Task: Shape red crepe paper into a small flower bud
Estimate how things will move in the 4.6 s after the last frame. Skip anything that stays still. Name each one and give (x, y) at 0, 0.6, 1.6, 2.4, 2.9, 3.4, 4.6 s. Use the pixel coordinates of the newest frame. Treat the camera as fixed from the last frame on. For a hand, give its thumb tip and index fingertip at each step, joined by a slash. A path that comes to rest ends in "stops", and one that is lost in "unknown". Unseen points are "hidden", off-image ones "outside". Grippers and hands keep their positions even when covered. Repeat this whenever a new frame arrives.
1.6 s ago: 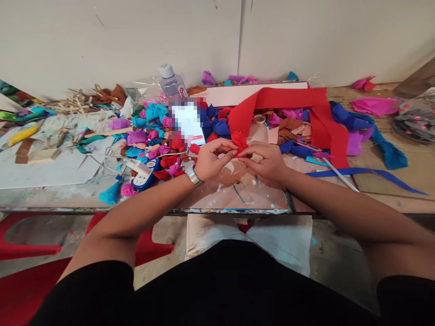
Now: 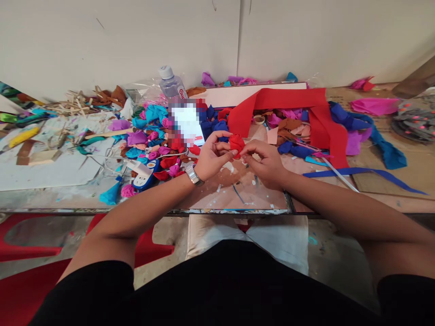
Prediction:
left hand: (239, 153)/(230, 138) (238, 153)/(230, 137) (240, 158)/(237, 149) (237, 162)/(237, 147) stops
right hand: (241, 155)/(241, 156) (243, 155)/(237, 155) (242, 157)/(235, 157) (242, 161)/(234, 161) (241, 163)/(240, 162) (236, 162)/(246, 154) (236, 162)/(237, 143)

